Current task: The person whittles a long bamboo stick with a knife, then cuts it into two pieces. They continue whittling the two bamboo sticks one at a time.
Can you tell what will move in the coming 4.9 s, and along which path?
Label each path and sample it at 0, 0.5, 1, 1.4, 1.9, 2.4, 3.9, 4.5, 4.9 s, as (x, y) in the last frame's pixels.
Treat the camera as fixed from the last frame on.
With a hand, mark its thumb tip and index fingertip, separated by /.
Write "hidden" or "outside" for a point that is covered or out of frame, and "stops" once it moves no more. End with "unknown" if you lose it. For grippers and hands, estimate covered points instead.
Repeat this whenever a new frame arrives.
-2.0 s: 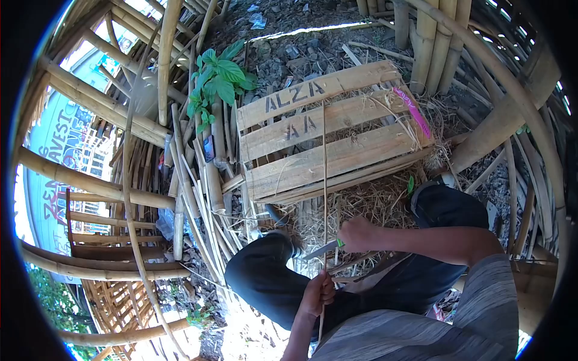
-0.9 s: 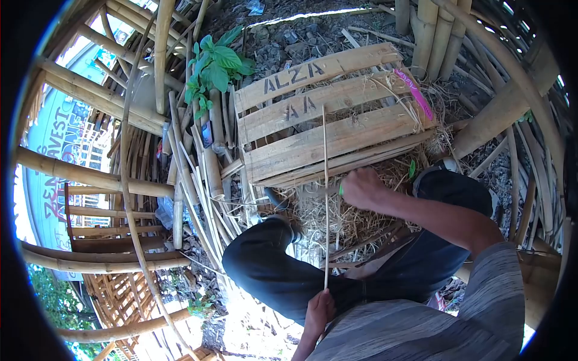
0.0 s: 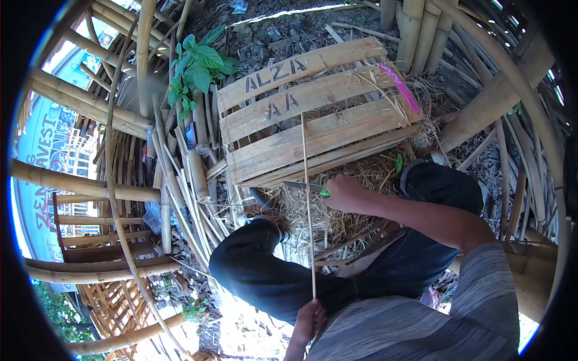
long thin bamboo stick: (310, 221) (315, 226) (316, 213) (316, 211) (311, 212) (290, 167) (314, 131) (316, 146) (316, 145)
green-handled knife: (316, 189) (326, 186) (329, 197) (330, 205) (313, 200) (300, 144) (327, 130) (318, 122) (318, 125)
left hand: (311, 299)/(313, 312) (308, 228)/(316, 227) (314, 217)/(322, 223) (315, 216)/(319, 228) (311, 212)/(310, 231) (290, 172)/(289, 196) (311, 142)/(314, 166) (312, 149)/(313, 171) (313, 152)/(314, 175)
right hand: (330, 198)/(335, 194) (336, 194)/(345, 189) (332, 203)/(339, 196) (332, 210)/(334, 203) (325, 203)/(334, 192) (307, 155)/(321, 148) (338, 130)/(342, 126) (327, 117)/(332, 114) (325, 132)/(336, 126)

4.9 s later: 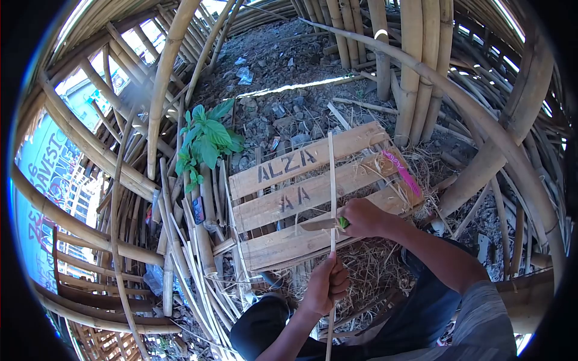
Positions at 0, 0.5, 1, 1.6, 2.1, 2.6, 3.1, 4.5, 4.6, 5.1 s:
green-handled knife: (331, 223) (333, 223) (330, 233) (335, 220) (332, 244) (334, 215) (331, 221) (328, 237) (329, 219) (325, 218)
right hand: (338, 230)/(347, 222) (347, 226)/(348, 221) (340, 238)/(345, 232) (349, 220)/(350, 215) (340, 247)/(345, 242) (343, 213)/(346, 209) (341, 229)/(345, 225) (340, 245)/(345, 239) (342, 238)/(346, 233) (339, 220)/(342, 214)

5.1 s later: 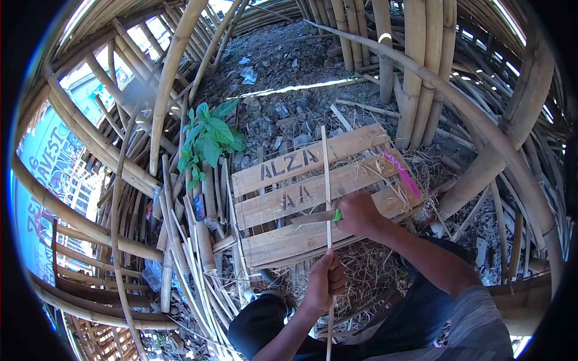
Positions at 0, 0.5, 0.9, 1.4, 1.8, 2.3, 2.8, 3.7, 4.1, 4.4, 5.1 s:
long thin bamboo stick: (333, 244) (333, 245) (333, 244) (328, 242) (333, 247) (324, 251) (325, 251) (320, 246) (310, 242) (306, 243) (330, 249)
green-handled knife: (326, 216) (330, 215) (331, 220) (327, 230) (326, 216) (318, 247) (329, 226) (336, 210) (342, 215) (342, 215) (325, 243)
right hand: (340, 218)/(343, 213) (344, 218)/(347, 212) (343, 230)/(348, 222) (338, 235)/(346, 229) (340, 223)/(348, 220) (331, 246)/(339, 240) (344, 229)/(351, 226) (344, 219)/(355, 217) (356, 223)/(366, 216) (356, 223)/(364, 215) (342, 247)/(348, 241)

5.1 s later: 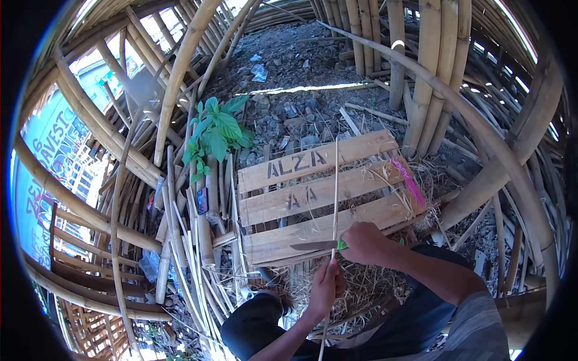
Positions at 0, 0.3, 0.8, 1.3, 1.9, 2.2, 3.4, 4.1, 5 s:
long thin bamboo stick: (333, 251) (337, 255) (328, 254) (318, 248) (325, 251) (331, 255) (322, 253) (341, 265) (347, 265)
green-handled knife: (329, 245) (332, 224) (357, 192) (341, 232) (333, 225) (325, 223) (327, 234) (347, 183) (371, 171)
left hand: (332, 260)/(335, 274) (337, 263)/(337, 279) (327, 266)/(330, 281) (319, 255)/(322, 268) (322, 258)/(326, 274) (329, 260)/(331, 277) (322, 262)/(324, 279) (340, 274)/(341, 289) (345, 275)/(344, 291)
right hand: (345, 250)/(351, 245) (345, 229)/(355, 225) (363, 200)/(373, 202) (354, 236)/(362, 233) (344, 233)/(350, 230) (339, 228)/(346, 228) (334, 241)/(341, 240) (357, 194)/(363, 198) (385, 176)/(388, 175)

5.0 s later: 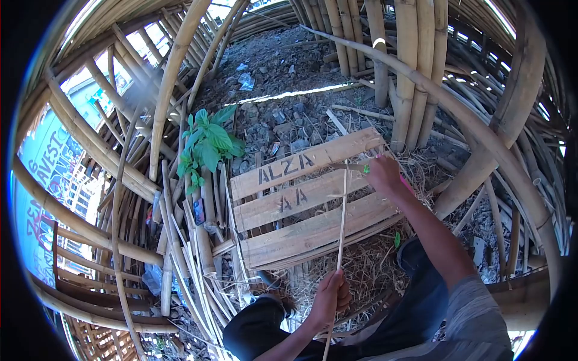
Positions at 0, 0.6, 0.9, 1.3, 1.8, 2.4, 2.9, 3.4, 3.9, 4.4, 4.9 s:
long thin bamboo stick: (340, 260) (299, 251) (304, 248) (312, 253) (317, 253) (317, 250) (314, 252) (320, 255) (336, 254) (321, 252) (331, 259)
green-handled knife: (358, 168) (390, 150) (345, 189) (328, 200) (326, 215) (333, 220) (320, 233) (319, 230) (367, 156) (326, 232) (375, 159)
left hand: (338, 270)/(339, 285) (301, 256)/(305, 270) (305, 252)/(309, 265) (313, 258)/(319, 272) (319, 259)/(321, 277) (314, 257)/(317, 277) (312, 261)/(316, 281) (318, 265)/(321, 283) (333, 267)/(334, 285) (319, 259)/(325, 271) (324, 268)/(331, 281)
right hand: (372, 172)/(374, 170) (390, 158)/(399, 159) (351, 199)/(359, 196) (335, 214)/(341, 209) (337, 208)/(342, 204) (342, 219)/(346, 217) (332, 231)/(337, 227) (334, 222)/(338, 220) (368, 166)/(374, 169) (342, 229)/(346, 224) (381, 163)/(386, 166)

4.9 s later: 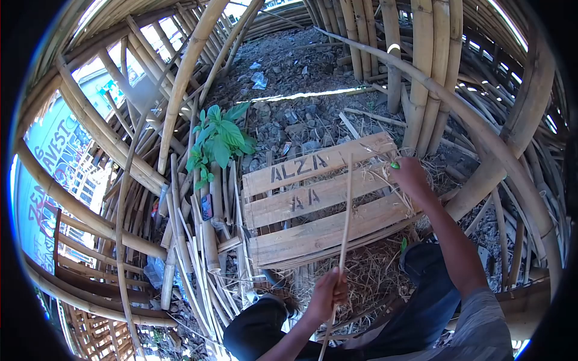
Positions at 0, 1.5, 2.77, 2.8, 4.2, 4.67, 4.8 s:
long thin bamboo stick: (342, 260) (345, 270) (278, 173) (280, 170) (312, 167) (304, 165) (308, 161)
green-handled knife: (389, 163) (387, 185) (335, 245) (330, 251) (341, 255) (343, 239) (347, 232)
left hand: (335, 269)/(341, 281) (359, 245)/(357, 262) (272, 138)/(284, 133) (273, 132)/(284, 127) (316, 208)/(322, 197) stops
right hand: (394, 167)/(400, 170) (393, 185)/(384, 184) (329, 259)/(312, 258) (321, 269)/(303, 266) (342, 269)/(335, 266) (338, 256)/(335, 255) (336, 245)/(333, 244)

